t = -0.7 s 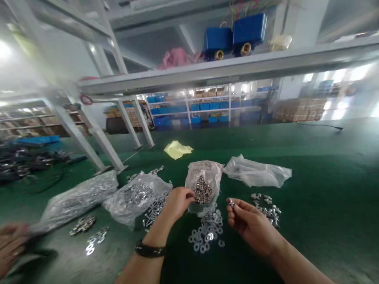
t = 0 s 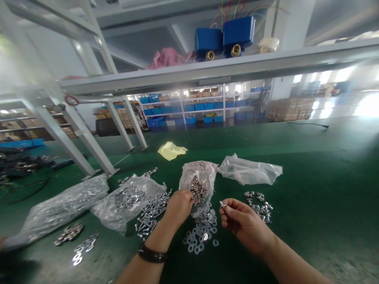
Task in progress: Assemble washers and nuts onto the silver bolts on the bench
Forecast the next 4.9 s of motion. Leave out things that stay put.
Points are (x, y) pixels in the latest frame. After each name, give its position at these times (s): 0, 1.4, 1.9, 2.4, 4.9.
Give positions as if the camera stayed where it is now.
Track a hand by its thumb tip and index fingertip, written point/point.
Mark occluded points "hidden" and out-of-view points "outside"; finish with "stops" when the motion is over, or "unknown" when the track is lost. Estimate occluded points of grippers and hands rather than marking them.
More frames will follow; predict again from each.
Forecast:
silver nut: hidden (218, 205) (220, 204) (220, 205) (221, 212)
left hand: (194, 199)/(192, 201) (217, 207)/(220, 200) (221, 207)/(221, 202) (222, 207)/(222, 202) (221, 213)/(222, 207)
right hand: (228, 209)/(224, 206) (225, 210)/(222, 204) (226, 206)/(226, 211) (225, 207)/(225, 212) (225, 216)/(227, 218)

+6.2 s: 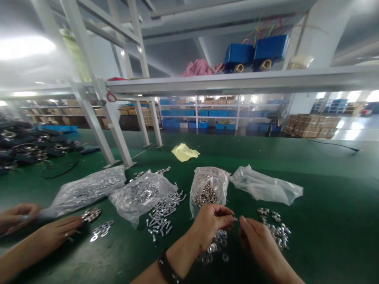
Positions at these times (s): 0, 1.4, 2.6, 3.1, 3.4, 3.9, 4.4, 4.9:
silver bolt: hidden (225, 214) (235, 220) (233, 220) (236, 217) (243, 212) (241, 214) (235, 217)
silver washer: hidden hidden hidden (226, 217) (233, 217) (243, 212) (241, 214) (237, 218)
left hand: (235, 219)/(235, 215) (218, 211)/(220, 213) (223, 220)/(225, 222) (226, 217)/(227, 218) (233, 220)/(232, 220) (206, 197)/(206, 195) (205, 206)/(207, 208) (228, 214)/(228, 208)
right hand: (243, 217)/(242, 237) (237, 227)/(234, 216) (242, 221)/(238, 220) (239, 223)/(237, 221) (241, 221)/(239, 221) (246, 214)/(243, 215) (246, 215)/(242, 216) (241, 221)/(238, 220)

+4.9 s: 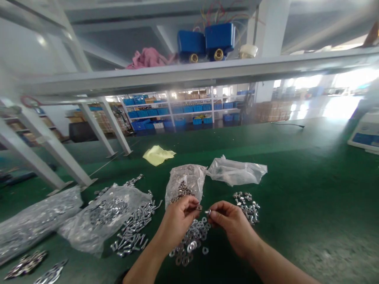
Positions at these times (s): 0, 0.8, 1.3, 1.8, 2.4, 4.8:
silver nut: (199, 207) (204, 211) (210, 213) (207, 214) (209, 217) hidden
left hand: (201, 211)/(201, 204) (206, 216)/(208, 210) (209, 217)/(212, 213) (208, 216)/(210, 213) (208, 223)/(211, 215) (144, 218)/(147, 217)
right hand: (212, 214)/(211, 213) (212, 216)/(210, 214) (216, 209)/(219, 225) (215, 211)/(217, 227) (214, 215)/(218, 232) (221, 206)/(229, 221)

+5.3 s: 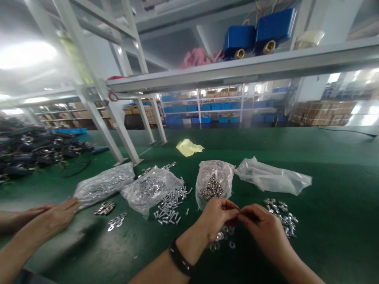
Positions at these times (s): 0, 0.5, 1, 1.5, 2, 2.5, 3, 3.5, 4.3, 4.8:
silver bolt: (239, 211) (245, 204) (239, 209) (241, 208) (247, 204) (244, 206) (238, 209) (241, 208) (243, 207) (245, 207)
silver washer: hidden hidden (236, 206) (241, 209) (248, 205) (246, 207) (240, 210) (242, 209) (243, 207) (245, 207)
silver nut: hidden hidden hidden hidden hidden hidden (233, 203) (238, 206) (241, 206) (243, 206)
left hand: (241, 213)/(240, 211) (238, 225)/(239, 223) (237, 206)/(238, 207) (245, 216)/(242, 204) (208, 196)/(210, 196) (210, 196)/(210, 199) (234, 206)/(233, 199) (239, 210)/(237, 206) (240, 207)/(239, 202) (243, 207)/(242, 203)
right hand: (241, 217)/(240, 215) (249, 207)/(248, 208) (246, 213)/(243, 213) (245, 211)/(242, 212) (251, 209)/(246, 204) (249, 210)/(244, 205) (243, 214)/(243, 210) (248, 215)/(246, 211) (250, 212)/(247, 210) (251, 205)/(249, 216)

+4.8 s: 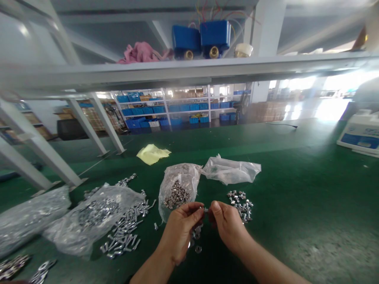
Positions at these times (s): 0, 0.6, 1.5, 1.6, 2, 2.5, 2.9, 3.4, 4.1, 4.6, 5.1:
silver bolt: (156, 226) (156, 226) (156, 226) (156, 226) (156, 226) (156, 226) (159, 229) (194, 229) (200, 221) (201, 212) (203, 212)
left hand: (204, 211)/(204, 206) (202, 212)/(203, 205) (204, 217)/(205, 211) (204, 217)/(205, 211) (204, 217)/(205, 210) (189, 214)/(191, 205) (154, 234)/(158, 229) (191, 234)/(194, 230) (178, 204)/(179, 202) (197, 213)/(199, 208) (201, 214)/(202, 209)
right hand: (211, 206)/(211, 217) (208, 211)/(212, 220) (208, 212)/(213, 226) (209, 210)/(213, 226) (209, 212)/(212, 224) (214, 203)/(219, 219) (214, 204)/(222, 221) (199, 231)/(194, 232) (202, 222)/(199, 220) (207, 215)/(204, 215) (206, 211)/(208, 223)

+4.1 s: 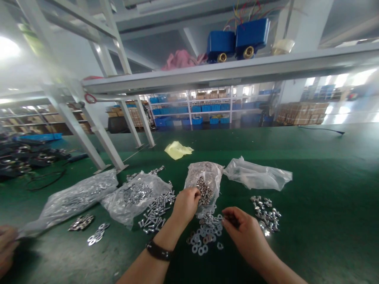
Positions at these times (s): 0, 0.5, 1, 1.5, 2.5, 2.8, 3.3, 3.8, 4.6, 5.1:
silver bolt: (224, 218) (226, 209) (227, 209) (226, 209) (225, 210) (226, 211) (225, 219) (224, 220) (227, 205) (228, 202)
silver washer: hidden hidden hidden hidden hidden hidden hidden (221, 222) (226, 205) (229, 203)
left hand: (201, 198)/(202, 196) (221, 209)/(223, 205) (225, 211)/(225, 206) (225, 210)/(224, 206) (224, 209)/(224, 207) (225, 210)/(224, 207) (217, 209)/(217, 206) (220, 224)/(222, 224) (225, 208)/(225, 206) (216, 206)/(218, 199)
right hand: (226, 219)/(223, 217) (232, 213)/(229, 213) (231, 209)/(232, 222) (230, 210)/(231, 219) (230, 214)/(229, 213) (230, 210)/(228, 216) (230, 222)/(227, 222) (231, 223)/(225, 224) (229, 206)/(229, 208) (234, 203)/(231, 206)

